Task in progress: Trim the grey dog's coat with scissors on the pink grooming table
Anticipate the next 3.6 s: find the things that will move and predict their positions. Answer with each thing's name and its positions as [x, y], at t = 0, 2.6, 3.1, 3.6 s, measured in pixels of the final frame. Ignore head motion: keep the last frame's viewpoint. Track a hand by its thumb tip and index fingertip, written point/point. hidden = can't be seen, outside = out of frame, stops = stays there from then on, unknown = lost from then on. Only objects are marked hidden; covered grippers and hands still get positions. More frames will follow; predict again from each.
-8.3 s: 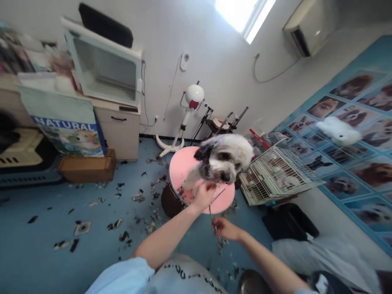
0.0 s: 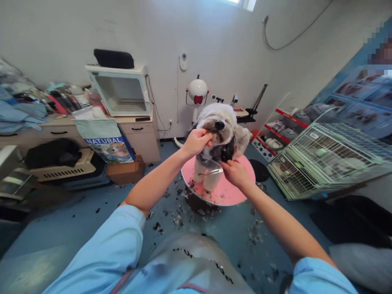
grey and white dog: [217, 139] hidden [212, 152] hidden
curved metal grooming scissors: [217, 166] [246, 194] [232, 194] [232, 188]
right hand: [223, 175]/[220, 174] [249, 199]/[247, 200] [235, 199]/[234, 199] [234, 191]/[235, 194]

